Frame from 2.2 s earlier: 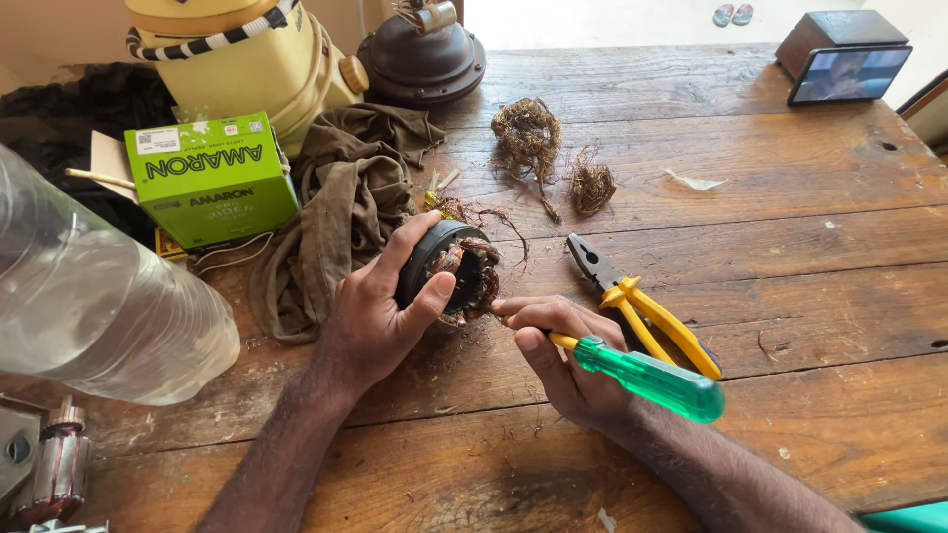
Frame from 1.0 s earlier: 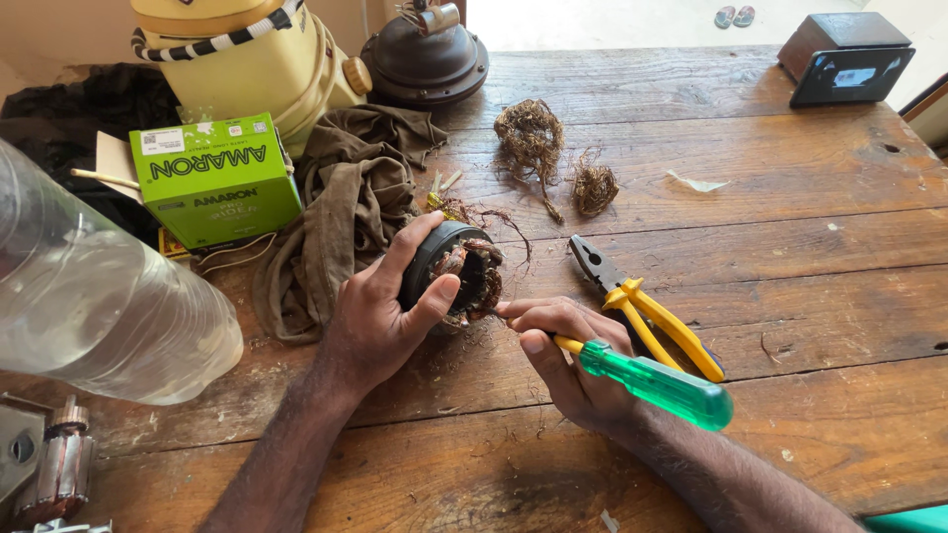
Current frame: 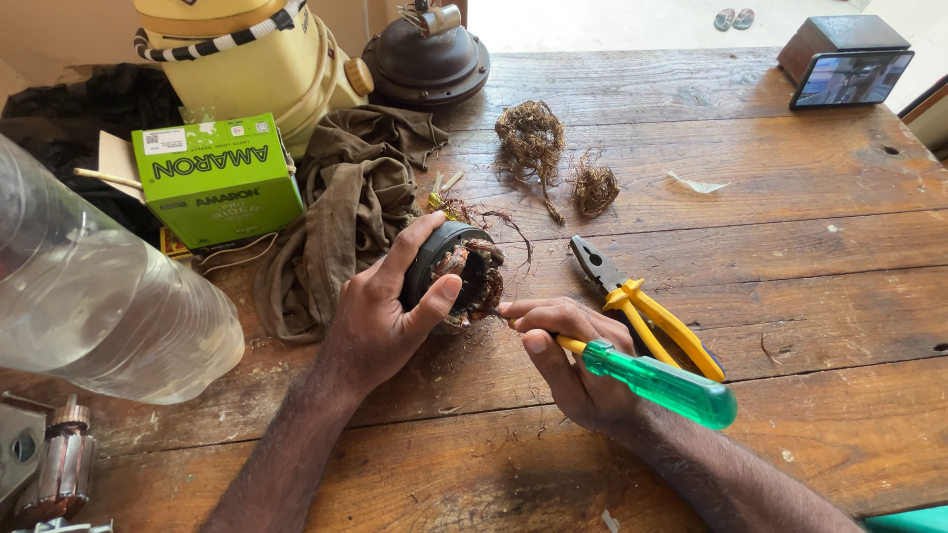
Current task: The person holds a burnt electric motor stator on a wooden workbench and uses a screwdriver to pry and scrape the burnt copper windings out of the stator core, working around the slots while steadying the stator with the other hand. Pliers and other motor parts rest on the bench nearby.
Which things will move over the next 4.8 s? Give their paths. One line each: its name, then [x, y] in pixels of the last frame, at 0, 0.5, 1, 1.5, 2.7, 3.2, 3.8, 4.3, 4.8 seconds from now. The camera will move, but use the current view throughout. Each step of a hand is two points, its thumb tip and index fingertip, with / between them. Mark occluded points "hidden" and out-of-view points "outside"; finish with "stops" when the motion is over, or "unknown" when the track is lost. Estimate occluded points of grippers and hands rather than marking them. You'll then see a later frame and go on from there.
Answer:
left hand: [456, 279]/[437, 215] [454, 275]/[436, 212] [455, 274]/[439, 211] [458, 274]/[440, 210] [471, 295]/[442, 213] [474, 308]/[441, 213] [462, 297]/[442, 211] [482, 311]/[449, 207] [480, 320]/[443, 207]

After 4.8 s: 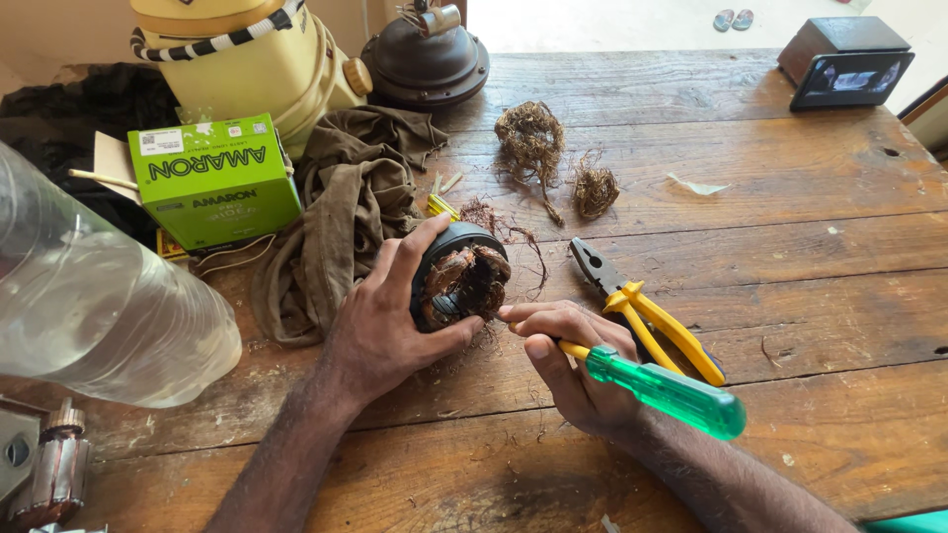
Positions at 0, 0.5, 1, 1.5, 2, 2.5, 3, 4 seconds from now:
green-handled screwdriver with yellow shaft: [613, 367] [615, 369] [614, 366] [615, 367] [617, 372] [604, 365] [617, 320] [630, 340]
right hand: [531, 338]/[525, 331] [532, 339]/[526, 331] [531, 338]/[527, 331] [532, 339]/[528, 332] [532, 346]/[520, 326] [526, 340]/[516, 322] [545, 312]/[525, 312] [549, 316]/[537, 309]

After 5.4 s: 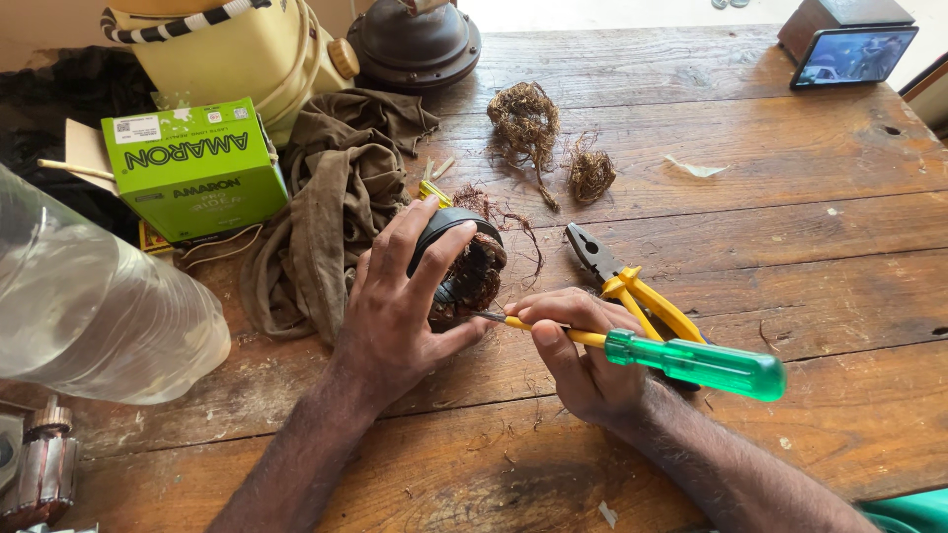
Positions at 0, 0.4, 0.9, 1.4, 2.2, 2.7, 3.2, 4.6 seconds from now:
green-handled screwdriver with yellow shaft: [630, 349] [632, 349] [627, 351] [626, 350] [625, 353] [625, 351] [622, 349] [607, 339]

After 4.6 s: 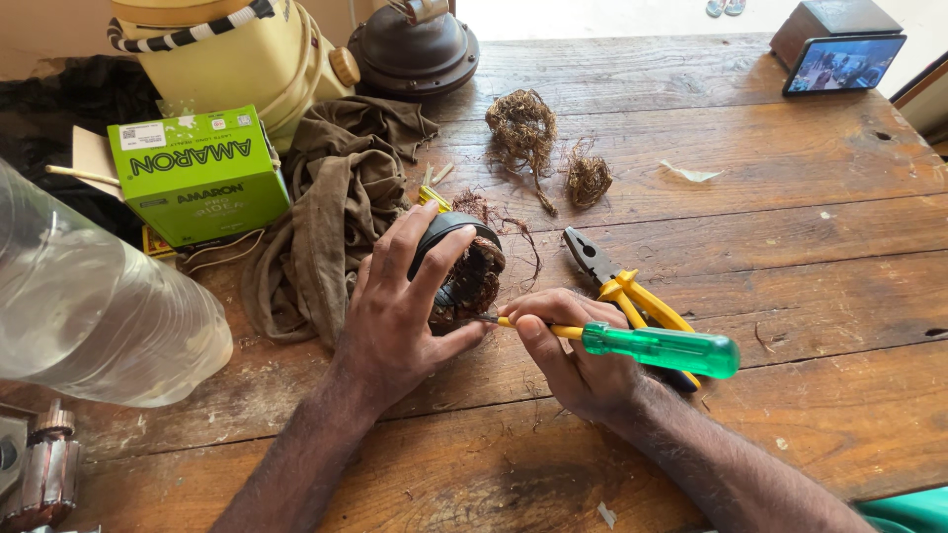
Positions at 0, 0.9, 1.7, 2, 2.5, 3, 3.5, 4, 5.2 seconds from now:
green-handled screwdriver with yellow shaft: [604, 339] [607, 340] [606, 342] [605, 341] [605, 341] [604, 340] [603, 340] [613, 263] [609, 274]
right hand: [525, 321]/[517, 313] [526, 322]/[518, 312] [525, 323]/[517, 314] [525, 324]/[517, 314] [524, 323]/[516, 314] [524, 325]/[514, 313] [527, 321]/[519, 310] [553, 265]/[536, 278] [548, 274]/[532, 285]

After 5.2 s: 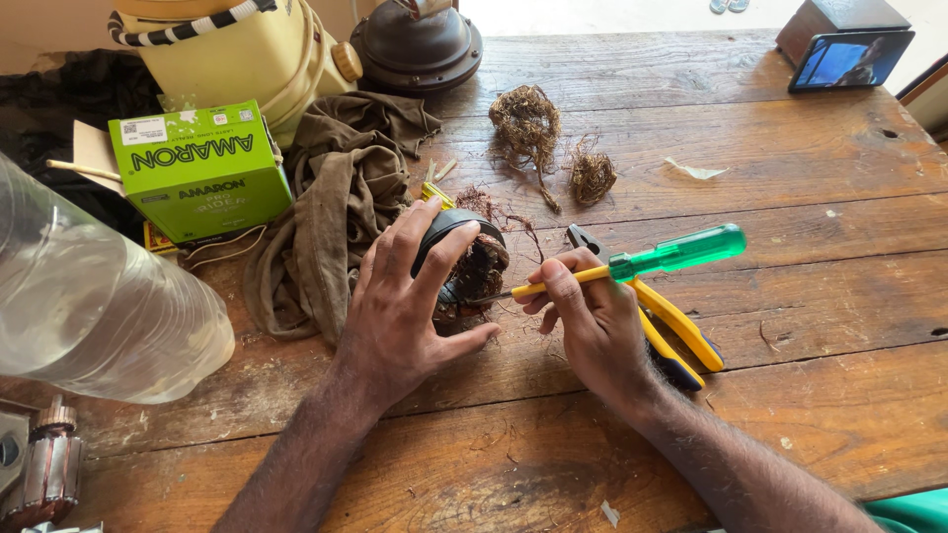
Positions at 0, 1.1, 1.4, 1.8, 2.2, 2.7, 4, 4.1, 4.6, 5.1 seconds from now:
green-handled screwdriver with yellow shaft: [618, 269] [619, 269] [616, 272] [603, 319] [608, 313] [608, 313] [607, 312] [609, 309] [621, 262] [643, 254]
right hand: [556, 269]/[540, 280] [557, 269]/[541, 279] [554, 273]/[538, 283] [534, 300]/[527, 295] [537, 296]/[530, 292] [536, 293]/[529, 291] [535, 294]/[529, 290] [538, 288]/[530, 290] [564, 259]/[544, 276] [581, 250]/[560, 266]

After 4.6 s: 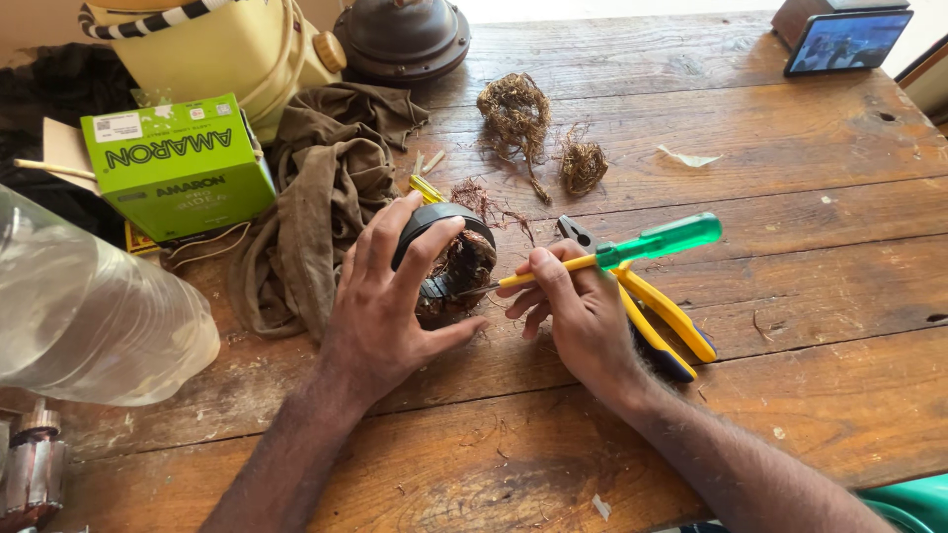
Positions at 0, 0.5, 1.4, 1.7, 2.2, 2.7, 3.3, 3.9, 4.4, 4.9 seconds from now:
green-handled screwdriver with yellow shaft: [604, 258] [626, 250] [607, 290] [605, 260] [591, 246] [589, 249] [589, 251] [589, 269] [590, 290] [591, 289]
right hand: [545, 256]/[526, 274] [562, 247]/[541, 263] [534, 279]/[524, 287] [540, 259]/[526, 276] [542, 246]/[520, 269] [535, 251]/[515, 276] [533, 254]/[515, 279] [524, 273]/[512, 288] [514, 292]/[509, 294] [514, 293]/[510, 293]

